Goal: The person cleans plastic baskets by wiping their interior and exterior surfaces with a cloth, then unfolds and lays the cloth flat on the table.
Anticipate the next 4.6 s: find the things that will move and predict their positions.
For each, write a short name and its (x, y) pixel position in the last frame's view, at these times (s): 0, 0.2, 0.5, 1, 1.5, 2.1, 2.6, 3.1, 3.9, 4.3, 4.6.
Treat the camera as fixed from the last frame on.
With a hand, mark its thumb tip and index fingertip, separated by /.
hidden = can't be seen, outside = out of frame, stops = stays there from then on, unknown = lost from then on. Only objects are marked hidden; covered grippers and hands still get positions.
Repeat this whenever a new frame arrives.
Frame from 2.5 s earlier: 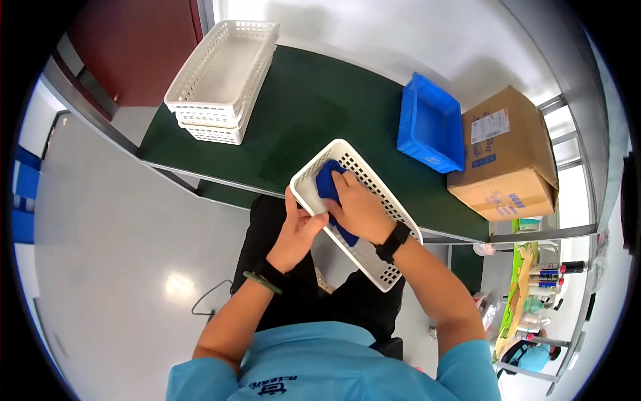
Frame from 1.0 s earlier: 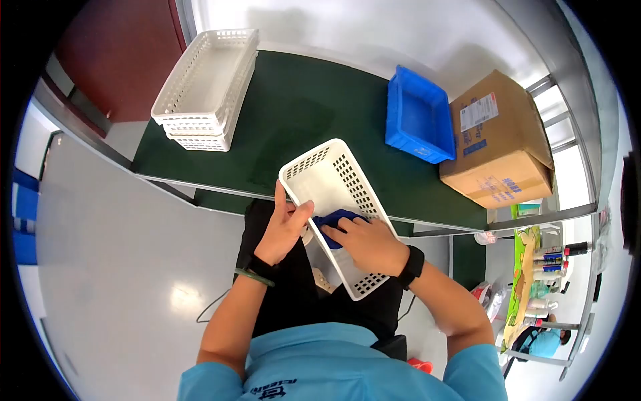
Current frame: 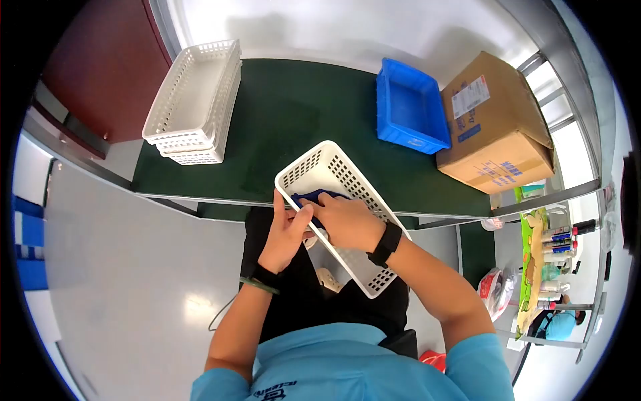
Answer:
white perforated plastic basket: (339, 216) (340, 210) (341, 211) (314, 189) (318, 173) (284, 166) (292, 158) (293, 165) (316, 142) (323, 150) (376, 204)
blue cloth: (319, 204) (317, 184) (325, 212) (305, 196) (324, 205) (326, 223) (332, 195) (332, 196) (352, 219) (393, 215) (421, 202)
left hand: (308, 202)/(283, 178) (309, 200)/(285, 175) (305, 197)/(287, 181) (298, 205)/(315, 202) (320, 235)/(298, 201) (294, 236)/(262, 199) (314, 223)/(296, 197) (318, 226)/(302, 196) (333, 207)/(298, 167) (337, 226)/(295, 178) (354, 272)/(330, 216)
right hand: (320, 226)/(304, 197) (329, 202)/(312, 172) (326, 227)/(311, 206) (307, 215)/(294, 195) (321, 227)/(310, 195) (320, 252)/(312, 235) (329, 212)/(332, 187) (329, 223)/(330, 187) (359, 221)/(352, 199) (391, 225)/(397, 195) (422, 188)/(425, 174)

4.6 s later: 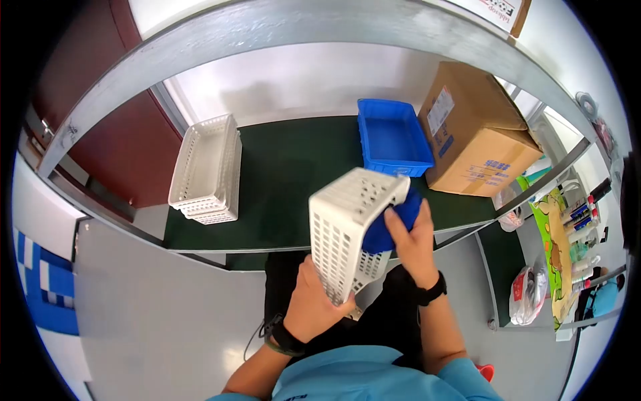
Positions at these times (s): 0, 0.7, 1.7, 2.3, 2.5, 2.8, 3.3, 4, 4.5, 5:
white perforated plastic basket: (353, 233) (351, 233) (314, 215) (285, 245) (274, 246) (272, 232) (285, 213) (281, 208) (294, 226) (293, 211)
blue cloth: (392, 223) (412, 194) (394, 218) (358, 247) (353, 260) (436, 211) (344, 228) (330, 243) (354, 216) (332, 244)
left hand: (348, 292)/(317, 248) (343, 296)/(313, 253) (346, 269)/(332, 237) (332, 230)/(325, 205) (310, 233)/(315, 214) (252, 255)/(264, 222) (299, 247)/(315, 228) (306, 250)/(316, 233) (324, 258)/(333, 245) (310, 256)/(320, 236)
right hand: (389, 211)/(390, 198) (398, 202)/(405, 180) (391, 202)/(413, 205) (347, 253)/(350, 231) (355, 263)/(353, 240) (418, 219)/(436, 188) (340, 251)/(336, 214) (329, 257)/(326, 234) (346, 229)/(345, 205) (331, 258)/(325, 234)

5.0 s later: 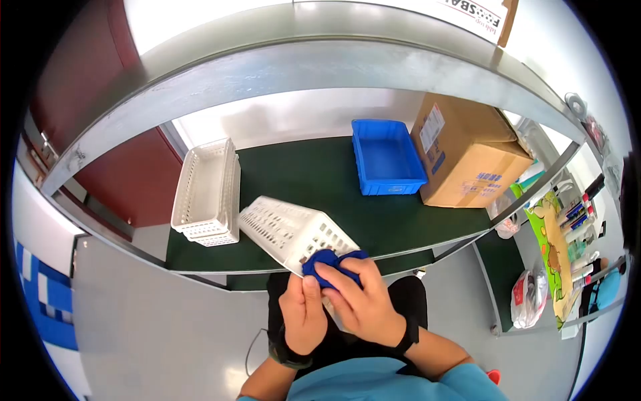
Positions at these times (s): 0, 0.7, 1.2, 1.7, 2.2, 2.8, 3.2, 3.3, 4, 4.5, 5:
white perforated plastic basket: (295, 235) (311, 232) (316, 230) (320, 240) (327, 240) (326, 237) (318, 252) (317, 249) (321, 241) (329, 222) (312, 241)
blue cloth: (333, 265) (340, 254) (351, 249) (337, 254) (335, 251) (336, 245) (365, 232) (368, 226) (362, 197) (385, 236) (364, 249)
left hand: (313, 276)/(321, 257) (298, 273)/(311, 254) (276, 272)/(284, 256) (259, 264)/(268, 250) (266, 268)/(277, 254) (276, 271)/(279, 258) (268, 275)/(271, 257) (262, 270)/(266, 252) (309, 286)/(283, 248) (299, 273)/(288, 243) (330, 285)/(336, 281)
right hand: (333, 278)/(326, 256) (335, 283)/(324, 263) (349, 256)/(350, 239) (338, 277)/(337, 254) (327, 278)/(318, 252) (334, 273)/(325, 252) (359, 222)/(359, 210) (365, 212)/(366, 201) (346, 217)/(352, 200) (392, 225)/(386, 217) (384, 222)/(380, 215)

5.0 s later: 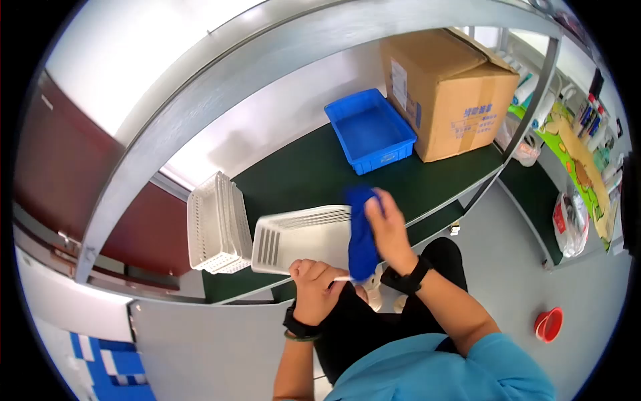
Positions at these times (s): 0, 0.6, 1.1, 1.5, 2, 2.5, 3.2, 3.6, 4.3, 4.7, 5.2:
white perforated plastic basket: (309, 242) (308, 224) (322, 223) (325, 217) (332, 210) (331, 209) (329, 210) (335, 229) (327, 228) (307, 221) (310, 218)
blue cloth: (363, 233) (372, 229) (334, 211) (348, 243) (393, 208) (356, 231) (346, 218) (335, 200) (356, 194) (385, 225) (376, 279)
left hand: (340, 278)/(343, 273) (361, 264)/(352, 251) (347, 276)/(348, 267) (341, 274)/(329, 254) (336, 259)/(326, 242) (338, 256)/(334, 239) (342, 260)/(343, 248) (345, 280)/(349, 263) (311, 283)/(325, 274) (272, 275)/(282, 264) (362, 270)/(359, 258)
right hand: (372, 200)/(369, 193) (369, 222)/(372, 201) (318, 200)/(331, 188) (336, 237)/(358, 216) (395, 193)/(399, 187) (359, 227)/(367, 224) (339, 215)/(352, 201) (326, 205)/(347, 192) (349, 182)/(370, 183) (400, 209)/(379, 217) (385, 274)/(377, 284)

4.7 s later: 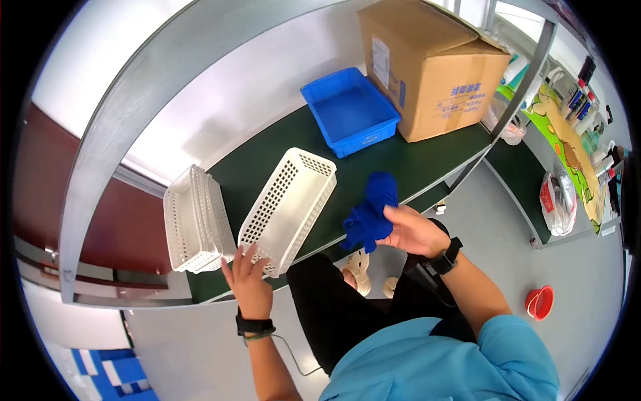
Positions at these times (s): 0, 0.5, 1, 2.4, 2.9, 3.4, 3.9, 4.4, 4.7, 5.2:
blue cloth: (372, 213) (365, 272) (387, 217) (343, 232) (333, 238) (342, 233) (337, 227) (343, 210) (346, 212) (315, 238)
left hand: (255, 272)/(264, 259) (350, 263)/(346, 251) (394, 268)/(403, 254) (323, 234)/(319, 228) (268, 241)/(266, 236) (262, 238)/(263, 235) (249, 242)/(217, 221) (267, 246)/(244, 217) (259, 245)/(232, 213) (245, 246)/(202, 199)
right hand: (387, 195)/(364, 205) (376, 268)/(366, 277) (406, 210)/(395, 193) (391, 219)/(385, 214) (406, 199)/(397, 204) (405, 203)/(395, 190) (428, 187)/(411, 167) (417, 191)/(409, 156) (430, 156)/(418, 148) (422, 228)/(413, 209)

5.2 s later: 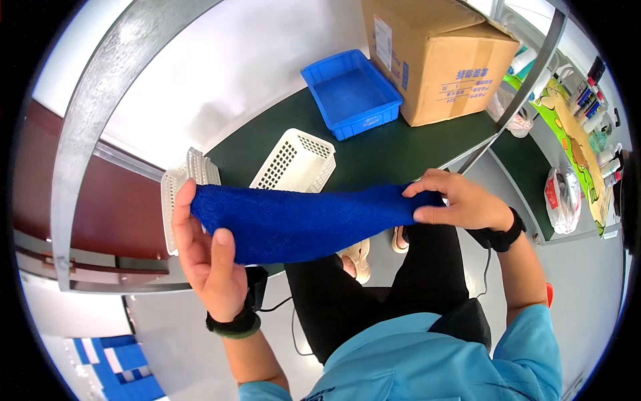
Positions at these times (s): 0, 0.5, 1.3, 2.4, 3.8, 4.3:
blue cloth: (306, 221) (329, 192) (355, 176) (365, 161) (359, 206) (401, 194)
left hand: (230, 227)/(188, 179) (230, 197)/(226, 201) (276, 175)/(271, 171) (301, 192)/(303, 180) (366, 235)/(346, 208) (329, 192)/(299, 164)
right hand: (423, 215)/(413, 194) (416, 164)/(424, 163) (431, 104)/(429, 100) (414, 123)/(411, 114) (378, 193)/(362, 159) (408, 185)/(401, 172)

